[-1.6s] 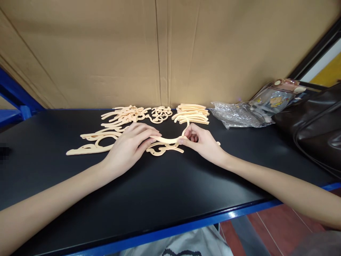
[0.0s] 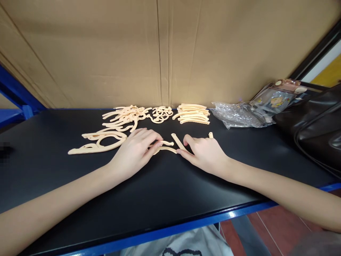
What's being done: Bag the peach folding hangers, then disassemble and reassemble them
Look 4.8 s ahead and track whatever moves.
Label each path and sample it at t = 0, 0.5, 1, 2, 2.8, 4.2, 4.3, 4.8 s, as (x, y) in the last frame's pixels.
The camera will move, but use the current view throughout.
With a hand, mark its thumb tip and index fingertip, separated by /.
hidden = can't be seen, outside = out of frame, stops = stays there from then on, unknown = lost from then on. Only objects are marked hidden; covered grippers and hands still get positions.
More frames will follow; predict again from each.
peach folding hanger: (186, 150) (189, 148) (186, 150) (184, 158) (185, 160) (182, 163) stops
peach hanger end piece: (164, 143) (157, 138) (159, 139) (157, 163) (161, 163) (121, 155) (121, 155) (131, 140)
left hand: (162, 143)/(161, 145) (157, 141)/(154, 141) (159, 143)/(157, 144) (170, 169)/(158, 165) (170, 165)/(160, 166) (174, 176)/(159, 165) (175, 177)/(160, 164) (173, 172)/(167, 152)
right hand: (179, 150)/(186, 147) (186, 146)/(179, 137) (186, 154)/(177, 152) (175, 166)/(176, 163) (174, 167)/(179, 165) (174, 169)/(172, 167) (174, 170)/(171, 168) (174, 170)/(175, 169)

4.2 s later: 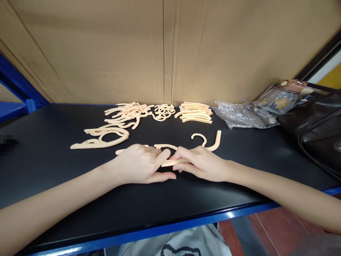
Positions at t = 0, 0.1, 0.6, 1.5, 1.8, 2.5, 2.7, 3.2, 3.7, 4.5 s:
peach folding hanger: (184, 161) (184, 161) (184, 163) (186, 157) (185, 156) (172, 164) (173, 160) (180, 141) (181, 145) (172, 151)
peach hanger end piece: (123, 151) (123, 151) (133, 136) (161, 144) (165, 147) (159, 147) hidden hidden hidden hidden
peach hanger end piece: (165, 146) (165, 146) (165, 146) (165, 146) (165, 146) (165, 146) (165, 146) (166, 146) (172, 163) (182, 187)
left hand: (176, 174)/(161, 162) (176, 175)/(161, 162) (174, 170)/(168, 149) (168, 158)/(165, 144) (164, 160)/(171, 148) (159, 134)/(162, 136) (159, 130)/(160, 131) (162, 144)/(156, 139) (165, 159)/(166, 159) (172, 189)/(182, 187)
right hand: (175, 167)/(173, 165) (175, 167)/(173, 166) (176, 168)/(177, 166) (173, 166)/(176, 144) (173, 162)/(176, 143) (173, 166)/(179, 157) (173, 170)/(177, 162) (180, 146)/(185, 149) (178, 149)/(188, 151) (172, 160)/(177, 170)

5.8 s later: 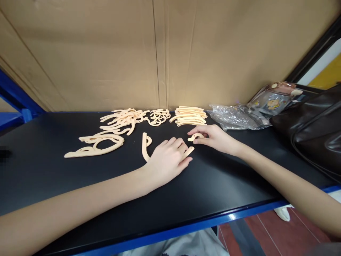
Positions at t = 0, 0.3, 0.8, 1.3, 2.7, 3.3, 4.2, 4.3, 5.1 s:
peach folding hanger: (148, 159) (152, 156) (149, 157) (148, 158) (148, 159) (148, 159) (148, 159) (148, 160) (177, 166)
peach hanger end piece: (197, 136) (201, 140) (196, 141) (202, 148) (204, 154) (200, 154) (204, 146) (205, 147) (209, 149)
left hand: (189, 159)/(185, 154) (185, 162)/(187, 161) (192, 156)/(184, 157) (190, 152)/(184, 153) (192, 157)/(186, 160) (192, 156)/(187, 157) (192, 156)/(191, 156) (192, 157)/(190, 156) (186, 150)/(184, 147)
right hand: (193, 141)/(188, 137) (194, 143)/(198, 142) (194, 141)/(197, 147) (195, 145)/(196, 147) (196, 154)/(203, 155) (196, 154)/(200, 157) (197, 155)/(187, 145) (198, 155)/(187, 145) (206, 154)/(202, 155)

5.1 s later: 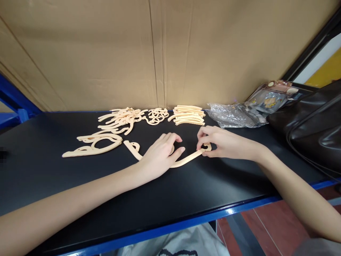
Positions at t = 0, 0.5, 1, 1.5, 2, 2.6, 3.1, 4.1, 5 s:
peach folding hanger: (176, 164) (172, 161) (172, 153) (173, 153) (174, 156) (175, 160) (174, 158) (172, 158) (170, 159)
peach hanger end piece: (207, 146) (203, 136) (192, 142) (201, 147) hidden hidden hidden hidden hidden
left hand: (184, 148)/(182, 145) (158, 162)/(167, 145) (160, 155)/(160, 147) (161, 155)/(159, 148) (160, 158)/(157, 153) (161, 160)/(168, 155) (161, 160)/(169, 152) (165, 171)/(169, 147) (163, 162)/(163, 165)
right hand: (203, 152)/(200, 153) (210, 146)/(205, 150) (201, 151)/(195, 143) (199, 153)/(188, 147) (198, 148)/(189, 145) (192, 148)/(184, 145) (187, 165)/(178, 151) (184, 169)/(174, 150) (185, 170)/(174, 159)

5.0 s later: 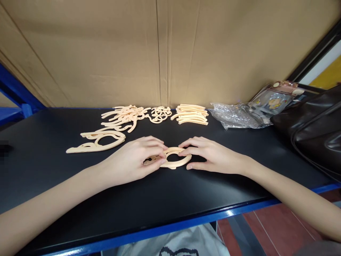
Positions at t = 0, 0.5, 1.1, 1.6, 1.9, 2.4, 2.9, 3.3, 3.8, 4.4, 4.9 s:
peach folding hanger: (173, 158) (173, 157) (173, 157) (172, 156) (172, 157) (175, 157) (184, 163) (184, 163) (184, 164) (188, 167) (187, 166)
left hand: (166, 160)/(166, 164) (165, 166)/(161, 170) (170, 174)/(163, 172) (167, 168)/(168, 147) (164, 168)/(169, 147) (163, 164)/(174, 145) (175, 172)/(183, 151) (176, 173)/(183, 153) (177, 173)/(183, 152) (181, 175)/(188, 153) (181, 178)/(187, 151)
right hand: (188, 169)/(177, 157) (187, 169)/(174, 155) (184, 167)/(176, 151) (187, 163)/(179, 152) (186, 167)/(176, 148) (185, 162)/(177, 138) (181, 163)/(183, 163) (179, 160)/(182, 164) (180, 159)/(182, 164) (181, 169)/(183, 163) (179, 164)/(174, 147)

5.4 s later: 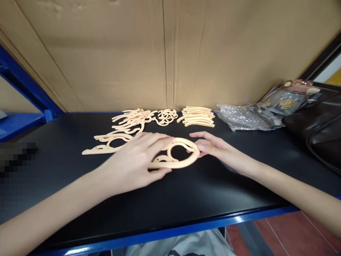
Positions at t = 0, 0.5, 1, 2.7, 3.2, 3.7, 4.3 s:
peach folding hanger: (176, 154) (108, 140) (111, 141) stops
peach hanger end piece: hidden hidden hidden (142, 121) (182, 163) (182, 163) (189, 155)
peach hanger end piece: hidden hidden hidden (130, 129) (130, 129) (153, 146) (187, 172)
left hand: (167, 165)/(172, 143) (97, 152)/(104, 132) (105, 150)/(113, 134) (148, 124)/(139, 127) (173, 153)/(168, 155) unknown
right hand: (195, 146)/(188, 137) (193, 150)/(188, 141) (193, 151)/(188, 143) (194, 153)/(188, 145) (192, 161)/(190, 159) (192, 161)/(194, 155) (197, 158)/(197, 157)

